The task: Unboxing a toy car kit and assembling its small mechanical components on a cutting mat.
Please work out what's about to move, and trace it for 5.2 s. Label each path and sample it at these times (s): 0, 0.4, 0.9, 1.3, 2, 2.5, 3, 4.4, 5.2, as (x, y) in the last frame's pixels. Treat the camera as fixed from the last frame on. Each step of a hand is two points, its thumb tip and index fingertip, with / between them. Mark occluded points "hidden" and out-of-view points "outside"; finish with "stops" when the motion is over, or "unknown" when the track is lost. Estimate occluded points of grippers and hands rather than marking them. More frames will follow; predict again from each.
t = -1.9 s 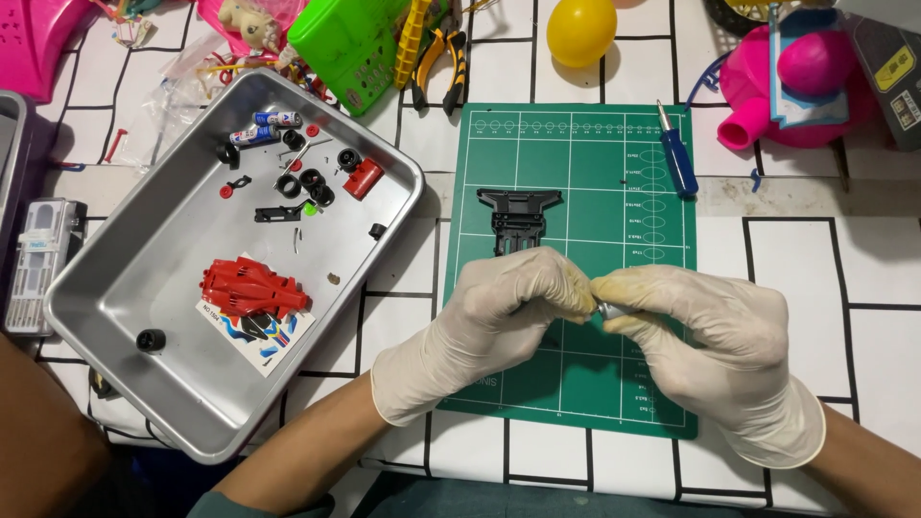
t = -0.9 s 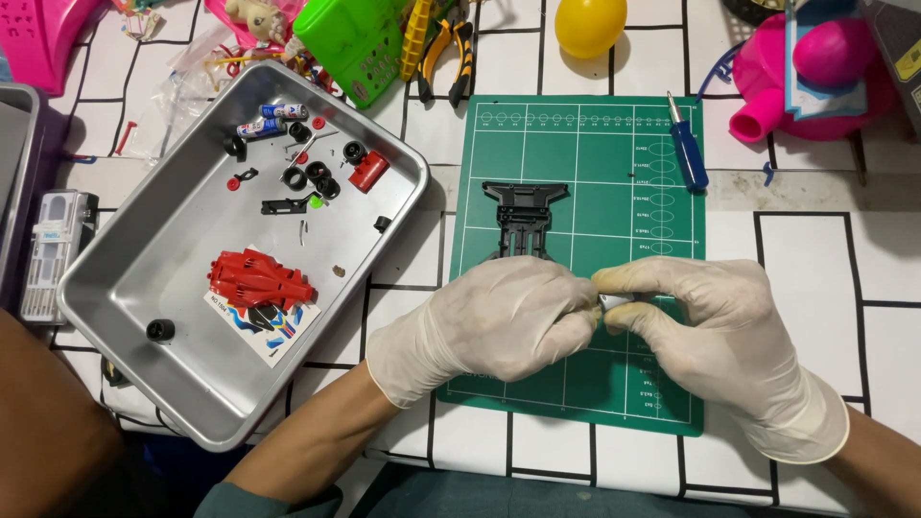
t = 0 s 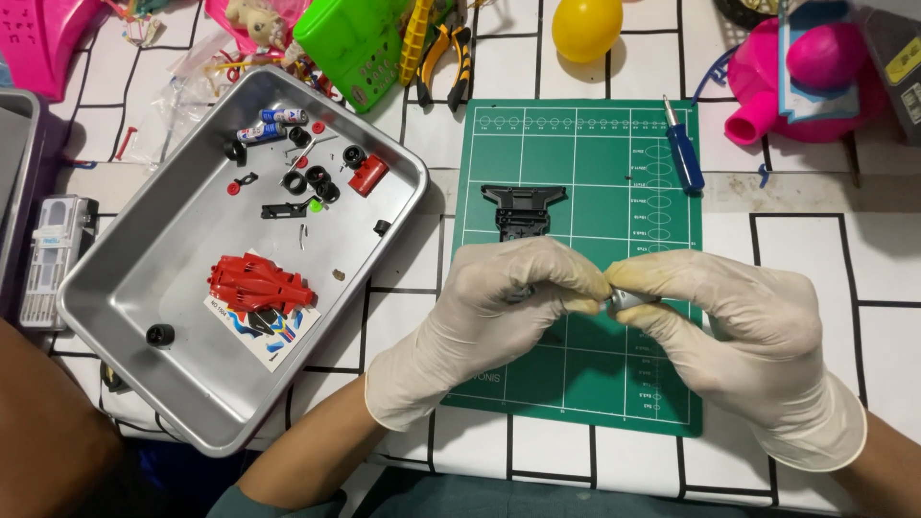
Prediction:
small silver motor with blue cap and white gear: (623, 301) (644, 288) (627, 299) (616, 308) (611, 321) (608, 325) (633, 306) (619, 287) (619, 289)
left hand: (602, 309)/(595, 291) (597, 327)/(607, 215) (609, 345)/(617, 220) (626, 344)/(649, 252) (599, 341)/(643, 292) (596, 338)/(647, 294) (571, 314)/(644, 249) (590, 289)/(587, 268) (605, 312)/(608, 265)
right hand: (620, 300)/(625, 279) (649, 301)/(637, 269) (624, 309)/(624, 282) (618, 307)/(621, 283) (615, 307)/(615, 290) (618, 306)/(610, 295) (634, 305)/(643, 284) (615, 304)/(640, 272) (619, 313)/(653, 264)

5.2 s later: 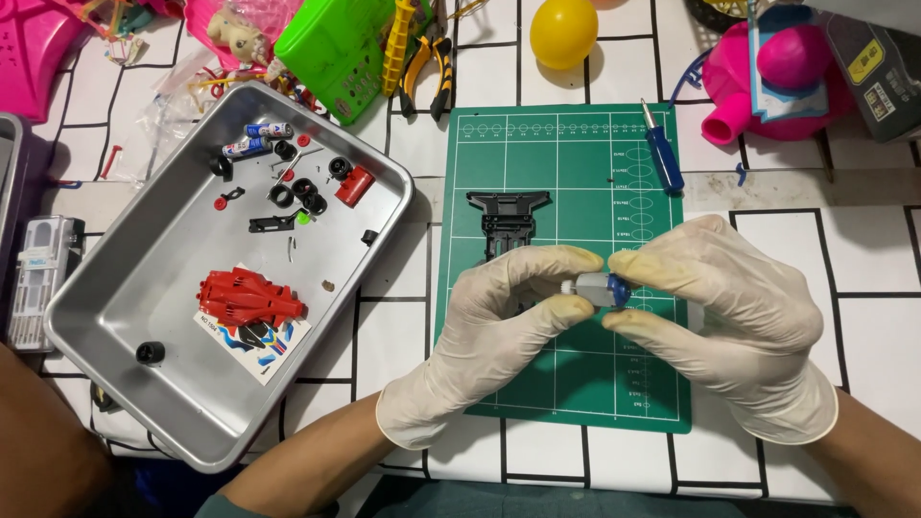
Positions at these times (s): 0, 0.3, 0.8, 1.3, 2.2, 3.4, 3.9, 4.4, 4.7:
small silver motor with blue cap and white gear: (599, 289) (600, 292) (602, 297) (599, 289) (614, 276) (595, 287) (605, 285) (584, 291) (607, 280)
left hand: (586, 312)/(588, 266) (588, 312)/(589, 271) (591, 315)/(596, 271) (587, 317)/(573, 270) (580, 299)/(563, 272) (578, 296)/(575, 272) (579, 288)/(574, 257) (568, 287)/(562, 265) (408, 299)/(392, 279)
right hand: (599, 313)/(630, 264) (608, 307)/(629, 271) (609, 309)/(626, 281) (612, 328)/(629, 244) (611, 287)/(616, 254) (597, 299)/(603, 262) (596, 295)/(601, 265) (595, 291)/(590, 264) (603, 289)/(596, 271)

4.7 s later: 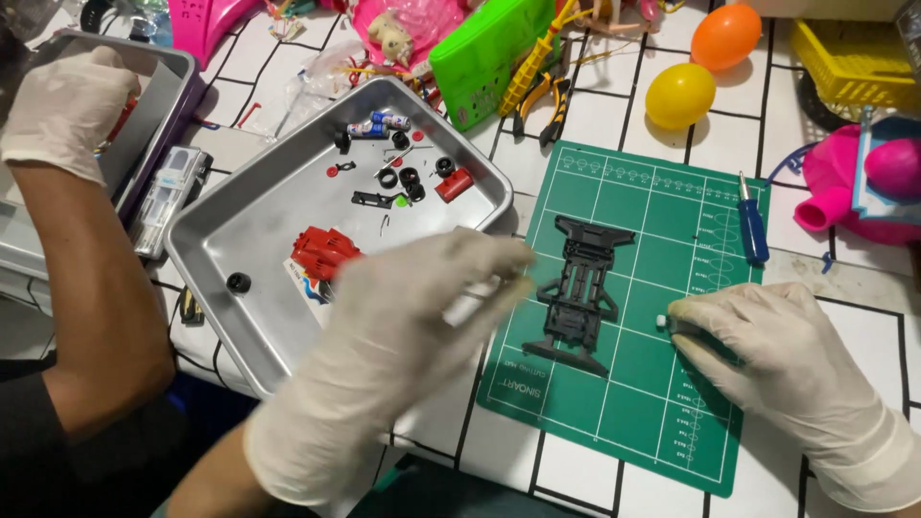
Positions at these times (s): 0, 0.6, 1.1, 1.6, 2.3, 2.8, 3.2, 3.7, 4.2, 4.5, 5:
thin metal axle: (400, 155) hidden hidden hidden (756, 322) (763, 298) (760, 302) (750, 288) (845, 263) (758, 281) (706, 295)
black plastic wheel: (416, 191) (416, 191) (416, 191) (416, 191) (416, 191) (457, 175) (510, 155) (629, 108) (832, 231) (708, 269) (686, 288)
left hand: (532, 280)/(531, 257) (397, 134)/(399, 145) (388, 141)/(385, 149) (610, 238)/(619, 238) (733, 347)/(749, 320) (434, 205)/(418, 182) (402, 196)/(409, 196) (633, 131)/(682, 84) (827, 262)/(896, 205) (709, 278)/(733, 251) (677, 291)/(702, 274)
right hand: (674, 334)/(672, 314) (676, 333)/(681, 311) (680, 332)/(685, 307) (705, 353)/(700, 308) (726, 344)/(755, 308) (751, 317)/(770, 273) (753, 318)/(757, 293) (760, 307)/(747, 291) (855, 290)/(840, 262) (806, 303)/(753, 289) (726, 313)/(720, 293)

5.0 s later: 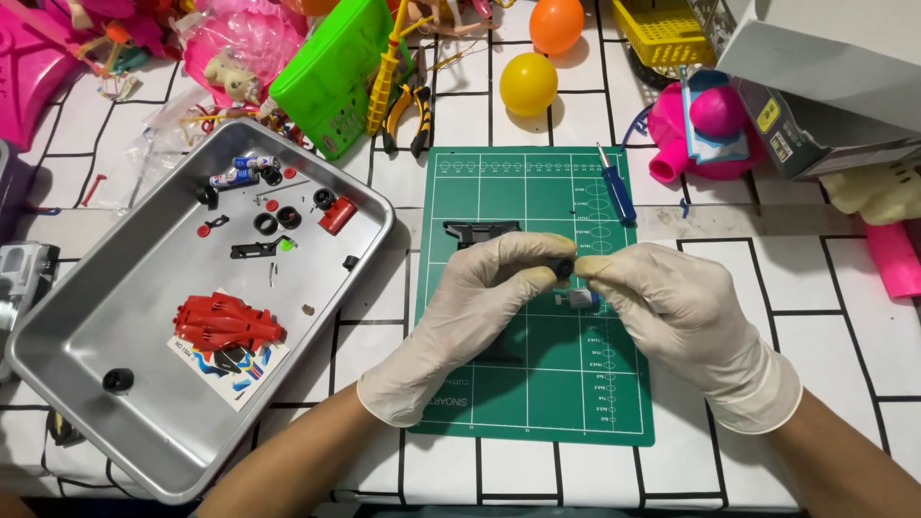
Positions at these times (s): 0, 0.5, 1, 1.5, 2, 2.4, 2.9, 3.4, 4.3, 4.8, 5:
thin metal axle: (583, 269) (579, 271) (578, 271) (580, 281) (575, 291) hidden hidden hidden hidden hidden hidden
black plastic wheel: (563, 268) (564, 269) (564, 272) (565, 283) (563, 292) (566, 284) (562, 286) (558, 288) (558, 294) stops
left hand: (552, 273)/(568, 252) (569, 276)/(574, 247) (568, 284)/(571, 251) (578, 287)/(580, 263) (576, 289)/(580, 274) (569, 292)/(572, 264) (560, 310)/(569, 282) (566, 302)/(559, 276) (562, 305)/(581, 296) (565, 311)/(559, 287) (562, 304)/(567, 284)
right hand: (596, 284)/(585, 267) (600, 276)/(591, 280) (599, 277)/(585, 277) (598, 285)/(572, 293) (594, 304)/(575, 314) (612, 292)/(572, 274) (594, 308)/(597, 333) (600, 301)/(577, 285) (590, 315)/(605, 343) (602, 301)/(577, 290) (583, 315)/(571, 314)

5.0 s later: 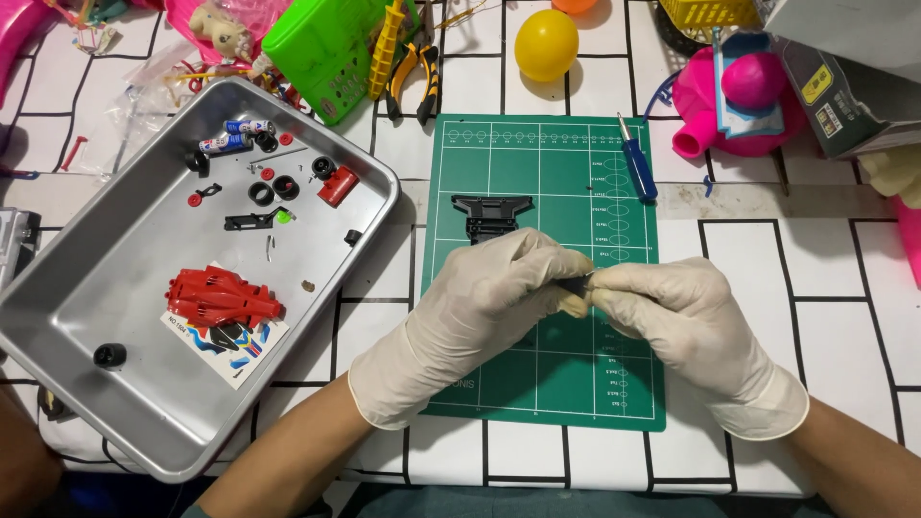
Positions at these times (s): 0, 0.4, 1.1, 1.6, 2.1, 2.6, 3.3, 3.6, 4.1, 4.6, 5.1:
left hand: (579, 291)/(587, 270) (572, 290)/(589, 272) (580, 296)/(590, 287) (580, 303)/(580, 279) (584, 296)/(600, 261) (567, 282)/(598, 273) (574, 296)/(585, 277) (566, 285)/(545, 289) (562, 283)/(579, 267) (552, 280)/(569, 287) (557, 286)/(579, 276)
right hand: (599, 302)/(585, 300) (596, 303)/(577, 312) (604, 301)/(590, 311) (610, 294)/(594, 276) (600, 295)/(590, 320) (601, 290)/(599, 337) (593, 293)/(575, 330) (624, 290)/(591, 291) (596, 289)/(587, 290) (586, 292)/(610, 327) (594, 294)/(616, 324)

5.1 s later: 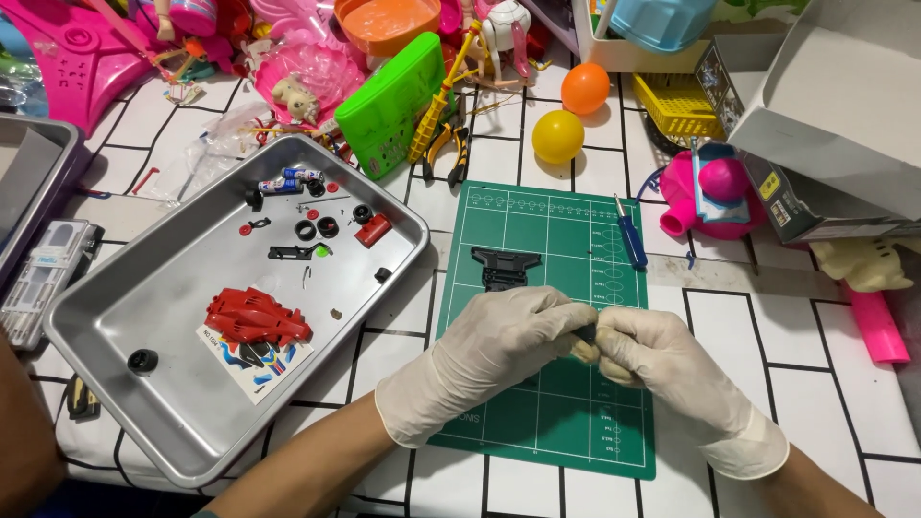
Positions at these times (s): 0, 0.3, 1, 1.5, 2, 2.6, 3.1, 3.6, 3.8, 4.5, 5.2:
black plastic wheel: (586, 332) (581, 328) (580, 329) (579, 318) (582, 314) (584, 308) (576, 316) (573, 321) (571, 323) (579, 329) (593, 308)
black rubber tire: (305, 230) (305, 230) (305, 230) (305, 230) (305, 230) (305, 230) (301, 230) (297, 229) (294, 230) (299, 216) (556, 326)
left hand: (567, 325)/(588, 314) (584, 340)/(562, 327) (584, 358)/(571, 314) (572, 318)/(571, 309) (562, 358)/(520, 339) (301, 206)/(312, 192) (309, 247)/(308, 219) (273, 242)/(299, 225) (297, 211)/(308, 224) (297, 225)/(318, 213) (555, 348)/(582, 324)
right hand: (598, 335)/(616, 363) (617, 341)/(589, 334) (598, 340)/(589, 346) (601, 334)/(590, 326) (607, 333)/(594, 317) (600, 335)/(591, 313) (593, 339)/(584, 319) (590, 345)/(583, 322) (589, 344)/(581, 326) (596, 346)/(583, 328) (611, 325)/(598, 309)

